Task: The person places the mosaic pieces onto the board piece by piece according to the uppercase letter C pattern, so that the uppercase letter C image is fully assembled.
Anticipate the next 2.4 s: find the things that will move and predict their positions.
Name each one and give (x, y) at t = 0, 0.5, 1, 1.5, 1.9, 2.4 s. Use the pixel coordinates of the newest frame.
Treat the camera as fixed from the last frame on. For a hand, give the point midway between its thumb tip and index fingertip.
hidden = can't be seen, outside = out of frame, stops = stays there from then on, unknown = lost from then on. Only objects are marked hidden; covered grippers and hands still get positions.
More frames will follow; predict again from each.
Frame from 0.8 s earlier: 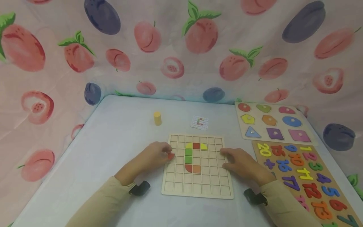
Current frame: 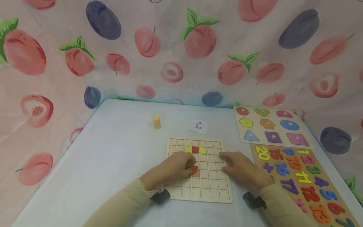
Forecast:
red quarter-circle mosaic piece: (194, 170) (202, 172) stops
left hand: (195, 167) (204, 170) stops

